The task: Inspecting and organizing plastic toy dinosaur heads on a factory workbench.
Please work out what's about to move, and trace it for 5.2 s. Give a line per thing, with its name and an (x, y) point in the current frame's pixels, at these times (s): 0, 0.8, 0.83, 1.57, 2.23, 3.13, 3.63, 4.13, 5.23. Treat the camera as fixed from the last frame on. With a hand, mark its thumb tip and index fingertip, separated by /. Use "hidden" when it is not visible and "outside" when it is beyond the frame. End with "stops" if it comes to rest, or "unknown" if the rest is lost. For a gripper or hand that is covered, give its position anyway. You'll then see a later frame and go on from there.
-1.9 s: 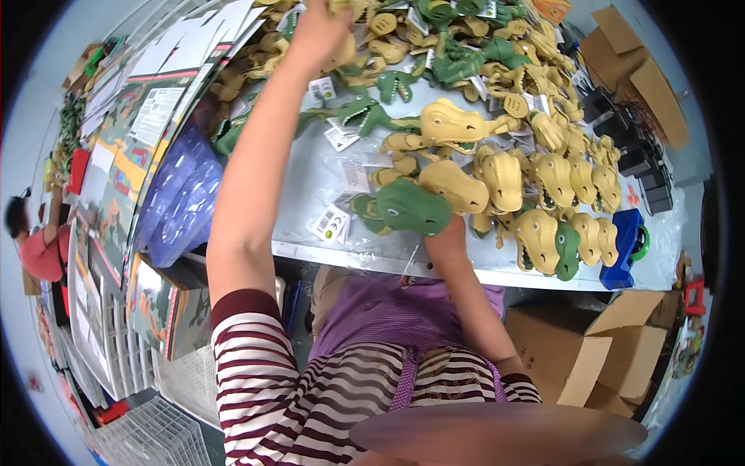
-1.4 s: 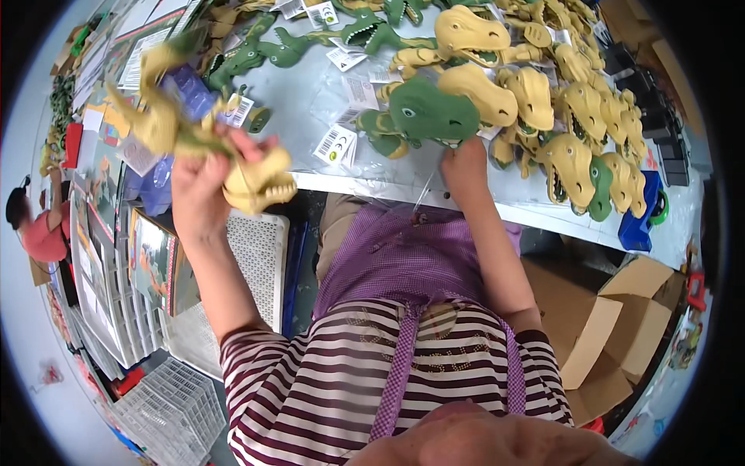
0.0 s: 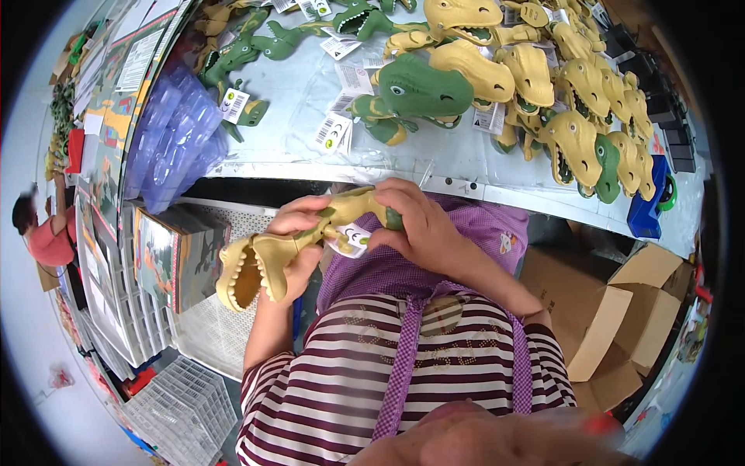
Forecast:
yellow toy dinosaur: (309, 236) (377, 166) (380, 164) (423, 185) (385, 169) (393, 159) (377, 154) (398, 167) (453, 116)
left hand: (320, 257)/(308, 211) (355, 179)/(367, 152) (358, 176)/(370, 150) (383, 187)/(394, 166) (373, 182)/(380, 158) (366, 183)/(380, 149) (379, 164)/(386, 141) (381, 203)/(368, 132) (324, 158)/(327, 135)
right hand: (367, 246)/(376, 192) (394, 196)/(404, 166) (393, 197)/(404, 165) (393, 204)/(393, 166) (387, 200)/(394, 160) (384, 197)/(387, 161) (383, 197)/(390, 158) (391, 196)/(396, 158) (434, 151)/(435, 133)

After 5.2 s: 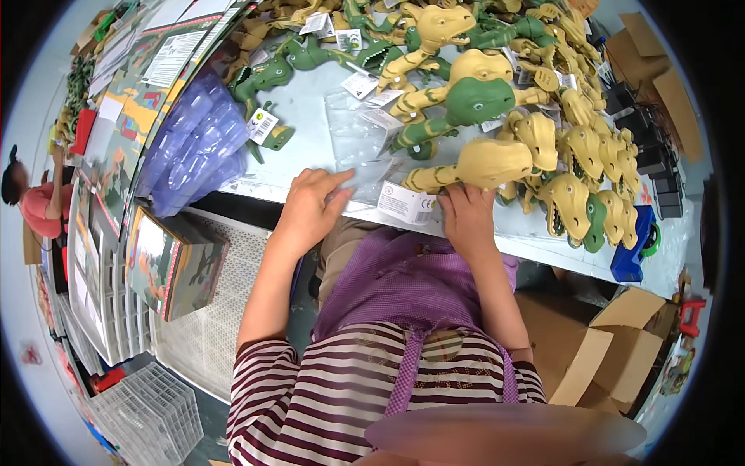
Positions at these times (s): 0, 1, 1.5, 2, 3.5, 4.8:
yellow toy dinosaur: hidden hidden (271, 30) (324, 54) (284, 85) (358, 46)
left hand: (342, 193)/(347, 171) (334, 40)/(330, 24) (296, 38)/(294, 15) (304, 71)/(337, 49) (300, 103)/(288, 83) (367, 57)/(357, 50)

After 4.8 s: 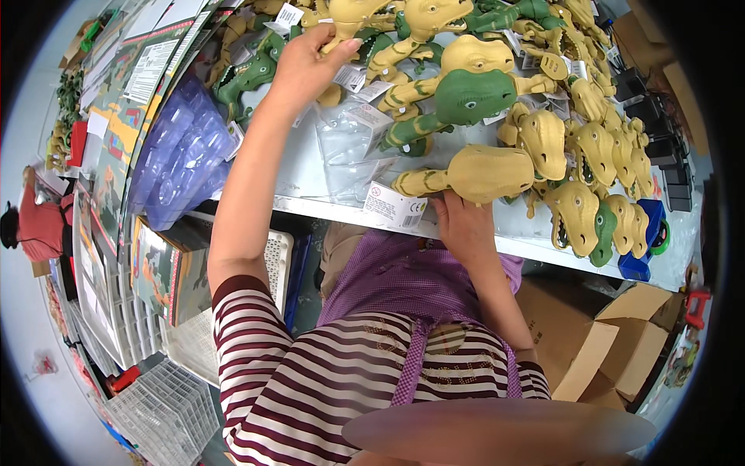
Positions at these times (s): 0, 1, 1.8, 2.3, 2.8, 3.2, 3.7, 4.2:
yellow toy dinosaur: (341, 35) (309, 29) (348, 39) (348, 33) (326, 41) (352, 34) (326, 37) (335, 59)
left hand: (352, 47)/(341, 39) (332, 33)/(328, 37) (366, 58)/(349, 52) (373, 52)/(345, 49) (357, 59)/(351, 59) (363, 62)/(351, 40) (362, 56)/(351, 59) (355, 64)/(350, 53)

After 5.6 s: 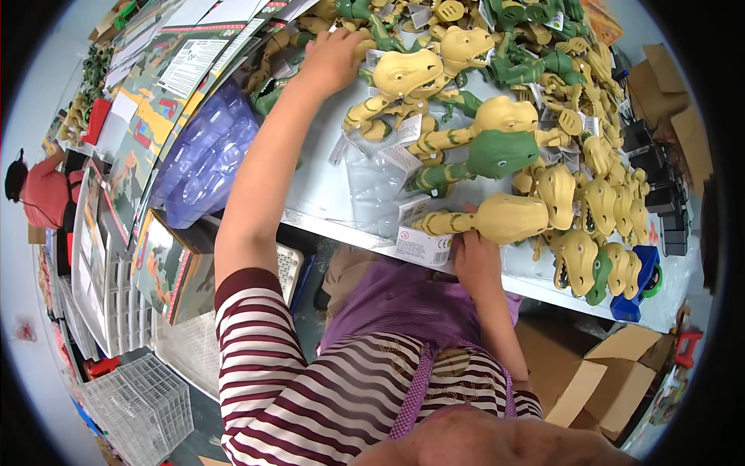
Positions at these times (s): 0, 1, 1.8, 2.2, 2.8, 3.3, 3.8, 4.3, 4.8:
yellow toy dinosaur: hidden outside (343, 284) (329, 259) (410, 288) (344, 240) (348, 246) (327, 284) (349, 111)
left hand: (356, 61)/(362, 36) outside (329, 299)/(338, 262) (331, 286)/(335, 257) (407, 302)/(412, 300) (356, 245)/(350, 237) (332, 250)/(328, 236) (290, 299)/(338, 266) (362, 135)/(358, 122)
right hand: (457, 244)/(460, 220) (453, 242)/(457, 215) (455, 238)/(461, 214) (456, 237)/(462, 219) (456, 236)/(461, 217) (446, 278)/(459, 255) (391, 314)/(399, 291) (390, 346)/(390, 310) (452, 248)/(461, 239)

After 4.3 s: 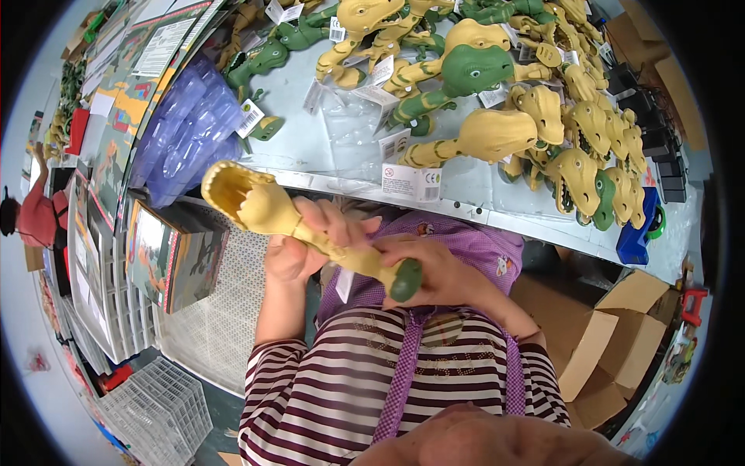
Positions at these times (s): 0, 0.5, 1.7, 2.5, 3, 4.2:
yellow toy dinosaur: (312, 231) (320, 58) (385, 42) (395, 48) (391, 50) (397, 56)
left hand: (271, 246)/(320, 207) (333, 79)/(329, 71) (385, 79)/(374, 67) (391, 80)/(372, 76) (390, 87)/(375, 66) (387, 84)/(373, 51)
right hand: (389, 298)/(384, 256) (443, 191)/(451, 181) (437, 196)/(450, 188) stops

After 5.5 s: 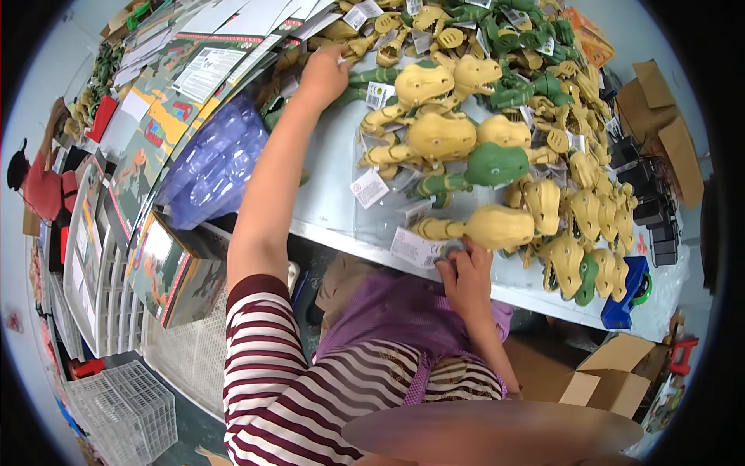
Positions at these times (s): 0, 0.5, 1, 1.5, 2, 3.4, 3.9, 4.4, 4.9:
yellow toy dinosaur: hidden (334, 41) (332, 21) (272, 96) (336, 254) (389, 160) (420, 156) (414, 152) (416, 146)
left hand: (347, 64)/(340, 47) (354, 57)/(335, 49) (323, 27)/(310, 15) (176, 112)/(175, 84) (266, 252)/(259, 206) (392, 187)/(387, 169) (410, 181)/(401, 166) (408, 179)/(396, 167) (409, 172)/(393, 162)
right hand: (441, 266)/(452, 259) (439, 269)/(448, 262) (438, 267)/(450, 259) (443, 276)/(456, 264) (390, 309)/(384, 297) (435, 269)/(450, 258) (439, 269)/(449, 261) (432, 273)/(443, 257) (433, 270)/(439, 248)

